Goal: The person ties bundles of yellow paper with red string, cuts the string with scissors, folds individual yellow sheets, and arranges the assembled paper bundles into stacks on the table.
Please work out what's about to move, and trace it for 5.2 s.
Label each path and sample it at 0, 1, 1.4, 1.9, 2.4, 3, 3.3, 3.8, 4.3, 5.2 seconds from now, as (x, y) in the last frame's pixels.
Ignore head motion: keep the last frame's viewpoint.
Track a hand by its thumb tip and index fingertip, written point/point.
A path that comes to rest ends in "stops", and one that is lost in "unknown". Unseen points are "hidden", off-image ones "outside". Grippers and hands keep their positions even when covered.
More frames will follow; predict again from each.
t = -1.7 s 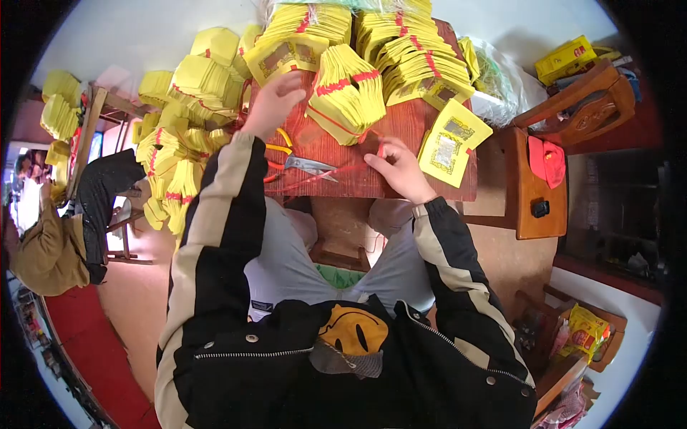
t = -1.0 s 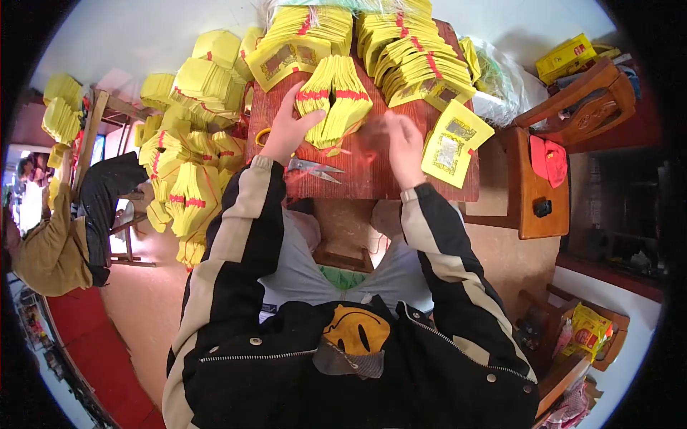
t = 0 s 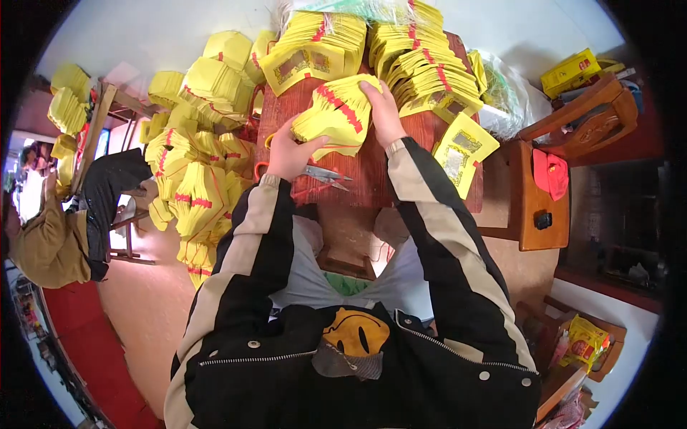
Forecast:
thick tied bundle of yellow paper: (336, 115) (350, 124) (355, 129) stops
scissors with yellow and orange handles: (309, 171) (309, 171) (297, 174) (259, 180) (264, 186) (290, 173) (293, 177) (305, 183) (309, 182) (293, 145)
red string: (322, 189) (322, 189) (322, 189) (333, 220) (317, 236) (319, 233) (322, 236) (322, 239) (320, 237) hidden
left hand: (327, 141)/(312, 115) (343, 147)/(327, 120) (274, 173)/(281, 149) (245, 186)/(244, 169) (259, 186)/(251, 185) (272, 164)/(269, 160) (272, 176)/(269, 171) (298, 189)/(283, 176) (296, 188)/(290, 179) (298, 146)/(283, 150)
right hand: (361, 83)/(358, 77) (382, 88)/(385, 87) (372, 163)/(372, 162) (344, 192)/(335, 202) (325, 213)/(319, 222) (323, 217)/(320, 228) (326, 220)/(324, 230) (326, 223)/(323, 234) (321, 233)/(320, 241) (395, 109)/(395, 109)

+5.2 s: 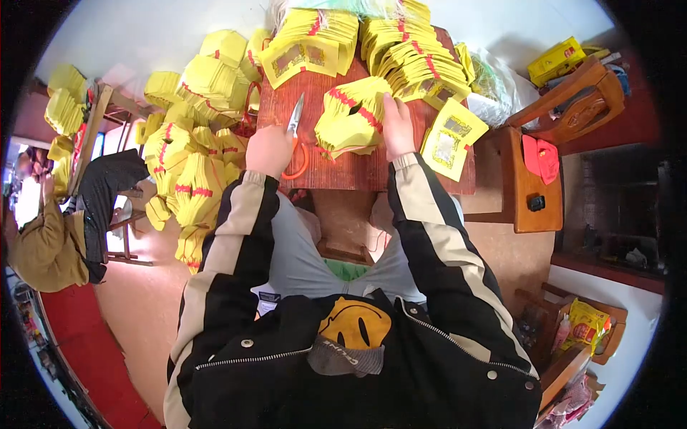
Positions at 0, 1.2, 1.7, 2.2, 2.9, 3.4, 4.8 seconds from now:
thick tied bundle of yellow paper: (352, 116) (357, 113) (366, 124) (367, 124) (363, 124) stops
left hand: (297, 133)/(282, 138) (315, 128)/(297, 83) (347, 150)/(342, 115) (349, 147)/(342, 117) (345, 151)/(337, 110) (341, 149)/(333, 123) (338, 143)/(329, 115)
right hand: (388, 96)/(387, 97) (383, 139)/(387, 111) (391, 131)/(392, 107) (391, 109)/(393, 106) (375, 149)/(382, 91) (393, 133)/(394, 104) (384, 143)/(384, 116)

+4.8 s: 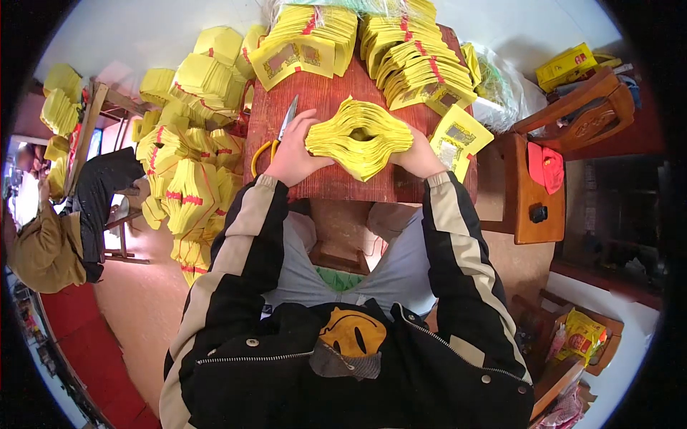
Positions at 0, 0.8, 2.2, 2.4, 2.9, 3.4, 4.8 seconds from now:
thick tied bundle of yellow paper: (359, 137) (361, 164) (223, 239) (224, 237) (229, 227) (187, 217) (213, 194)
left hand: (331, 151)/(322, 122) (254, 236)/(232, 201) (159, 266)/(170, 277) (155, 270)/(167, 279) (175, 276)/(157, 253) (151, 270)/(141, 263) (187, 232)/(173, 230)
right hand: (381, 152)/(383, 123) (326, 197)/(316, 168) (188, 262)/(195, 257) (188, 274)/(195, 253) (206, 258)/(202, 235) (201, 270)/(201, 247) (205, 284)/(207, 273)

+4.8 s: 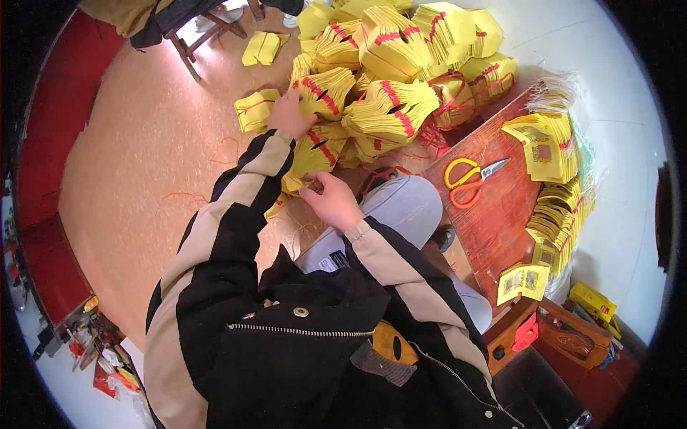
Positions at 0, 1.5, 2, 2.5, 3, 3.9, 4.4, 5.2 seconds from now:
thick tied bundle of yellow paper: (321, 94) (259, 132) (383, 158) stops
thin stack of yellow foil-printed sheets: (523, 282) (523, 282) (523, 282) (522, 281) (516, 243) (508, 174) (497, 165) (497, 152)
left hand: (313, 116)/(299, 97) (264, 153)/(242, 147) (333, 128)/(323, 109) (488, 195)/(492, 175) (524, 261)/(531, 244) (522, 183)/(527, 190) (516, 166)/(526, 176) (515, 151)/(526, 163)
right hand: (303, 192)/(307, 180) (398, 114)/(403, 102) (430, 146)/(436, 138) (526, 296)/(533, 299) (535, 257)/(539, 250) (554, 257)/(569, 259) (557, 234)/(568, 230) (535, 177)/(540, 175)

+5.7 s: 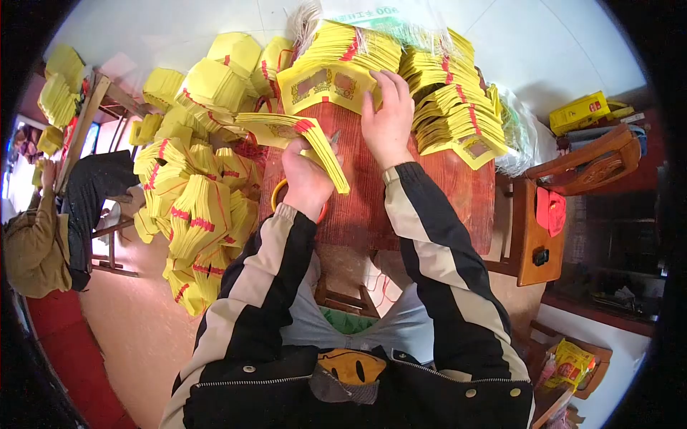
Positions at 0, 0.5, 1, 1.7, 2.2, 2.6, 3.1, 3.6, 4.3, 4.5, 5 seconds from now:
thin stack of yellow foil-printed sheets: (302, 135) (296, 135) (292, 141) (299, 136) (363, 155) (359, 161) (416, 198) (403, 241) stops
loose folded yellow foil-printed sheets: (327, 87) (314, 82) (437, 124) (372, 149) (368, 136) stops
frayed white woven sack with green print: (376, 21) (376, 21) (376, 21) (376, 21) (374, 17) (411, 35) (423, 55) (433, 136) (440, 156) (442, 156) (493, 130)
left hand: (305, 135)/(316, 132) (302, 134)/(312, 132) (296, 131)/(312, 131) (297, 130)/(313, 130) (348, 148)/(362, 138) (351, 146)/(368, 134) (407, 201)/(399, 191) (394, 170)/(409, 152) (399, 180)/(398, 138) (394, 186)/(389, 146) (377, 202)/(371, 167)
right hand: (368, 95)/(375, 73) (344, 102)/(351, 92) (430, 128)/(420, 119) (402, 166)/(416, 149) (448, 23)/(452, 25) (497, 51)/(489, 50) (494, 71)/(485, 69) (508, 175)/(513, 155) (521, 169)/(508, 151) (518, 166)/(505, 147) (567, 117)/(552, 95)

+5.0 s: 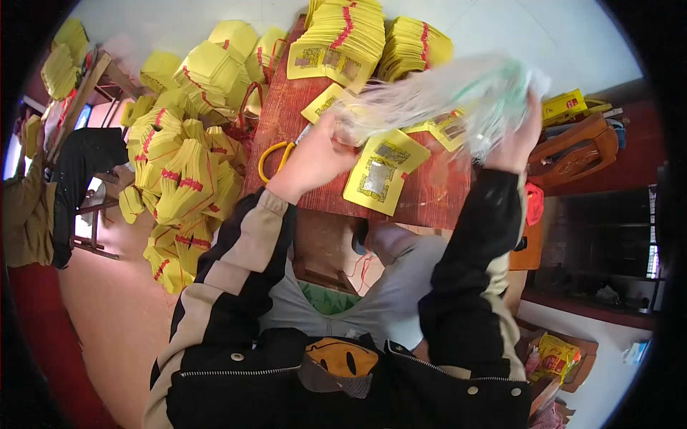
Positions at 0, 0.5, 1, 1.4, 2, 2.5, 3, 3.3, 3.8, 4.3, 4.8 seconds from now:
thin stack of yellow foil-printed sheets: (384, 168) (384, 168) (393, 167) (394, 172) (405, 176) (396, 171) (388, 170) (387, 178) (388, 178) (381, 177) (381, 175)
frayed white woven sack with green print: (462, 99) (412, 15) (418, 57) stops
thin white plastic strand: (360, 123) (323, 161) (369, 170) (384, 169) (379, 174) (380, 161) (385, 165) (380, 162) (379, 166) (384, 169) (382, 162)
left hand: (357, 157)/(352, 127) (352, 197)/(349, 198) (366, 170)/(355, 174) (371, 167)/(366, 153) (369, 175)/(380, 172) (365, 162)/(353, 170) (379, 171)/(381, 159) (382, 167)/(381, 161) (378, 162)/(375, 159) (378, 168)/(381, 165) (378, 162)/(380, 158)
right hand: (528, 87)/(515, 70) (449, 35)/(467, 30) (407, 184)/(401, 197) (406, 182)/(401, 183) (423, 162)/(419, 152) (400, 164)/(407, 158) (395, 163)/(396, 146) (389, 162)/(384, 146) (391, 166)/(389, 151) (381, 172)/(375, 167) (380, 165)/(377, 163)

